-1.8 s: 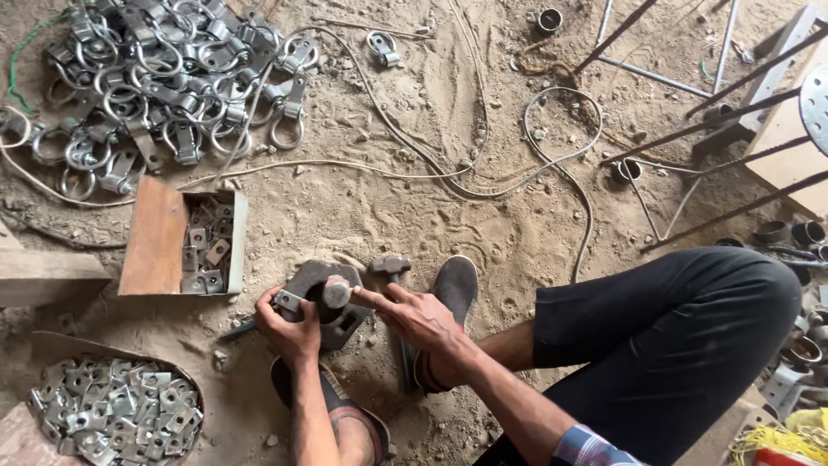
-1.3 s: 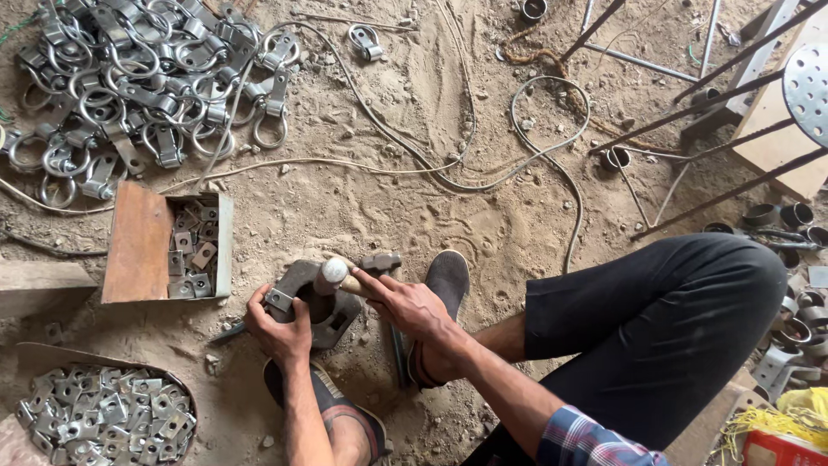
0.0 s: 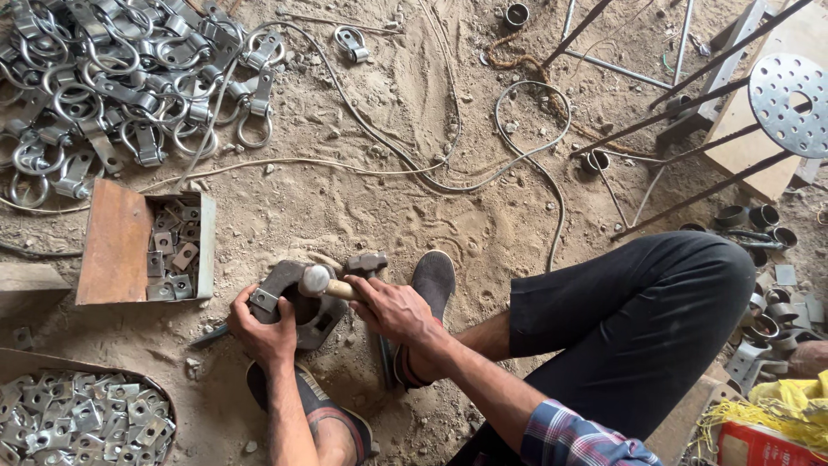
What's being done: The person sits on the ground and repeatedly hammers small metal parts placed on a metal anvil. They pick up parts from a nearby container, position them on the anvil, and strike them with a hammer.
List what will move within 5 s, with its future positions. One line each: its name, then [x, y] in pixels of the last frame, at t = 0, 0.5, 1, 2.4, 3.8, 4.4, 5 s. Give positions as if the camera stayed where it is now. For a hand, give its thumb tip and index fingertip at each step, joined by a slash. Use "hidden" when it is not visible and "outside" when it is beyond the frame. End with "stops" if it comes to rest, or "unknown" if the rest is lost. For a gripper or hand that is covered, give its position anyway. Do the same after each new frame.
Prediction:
small folded metal bracket with hole: [263, 302] [269, 306] [258, 311] [259, 323] stops
left hand: [285, 299]/[255, 288] [281, 308]/[255, 293] [274, 308]/[249, 298] [275, 323]/[247, 310] stops
right hand: [352, 305]/[351, 275] [357, 313]/[350, 287] [355, 313]/[346, 286] [352, 318]/[350, 287] stops

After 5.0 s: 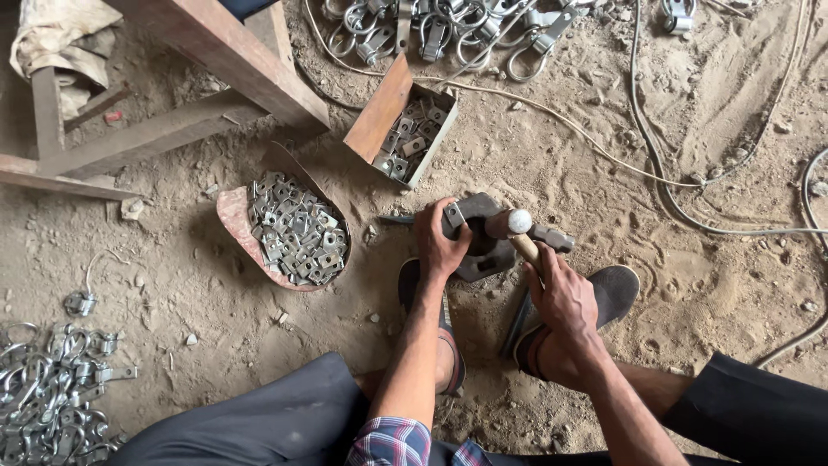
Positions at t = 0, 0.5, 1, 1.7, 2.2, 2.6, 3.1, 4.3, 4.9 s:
ball-peen hammer with wooden handle: [525, 245] [526, 241] [529, 242] [531, 242] [532, 241] [533, 241] [531, 240] [467, 235] [493, 231]
left hand: [465, 225]/[453, 198] [461, 224]/[448, 201] [463, 223]/[449, 199] [461, 225]/[450, 201] [465, 225]/[451, 201] [466, 223]/[450, 200] [466, 222]/[450, 200] [421, 229]/[391, 201] [446, 221]/[443, 204]
right hand: [528, 265]/[545, 245] [529, 265]/[547, 241] [531, 263]/[546, 244] [534, 263]/[548, 243] [534, 263]/[549, 243] [535, 263]/[550, 245] [533, 261]/[548, 243] [477, 255]/[469, 225] [503, 258]/[489, 222]

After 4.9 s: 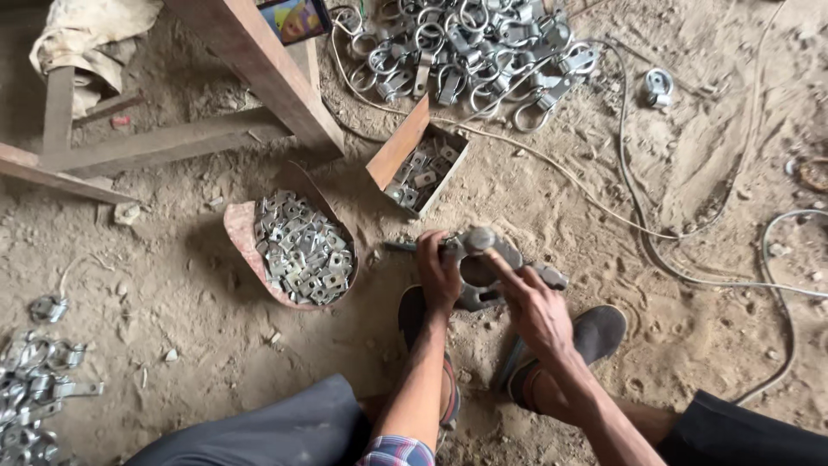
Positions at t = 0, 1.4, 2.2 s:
ball-peen hammer with wooden handle: [495, 261] [465, 261] [497, 277]
small folded metal bracket with hole: [452, 245] hidden [435, 255]
left hand: [446, 249]/[444, 233] [428, 252]/[404, 220] [444, 258]/[431, 231]
right hand: [502, 288]/[492, 252] [469, 284]/[463, 257] [499, 304]/[492, 271]

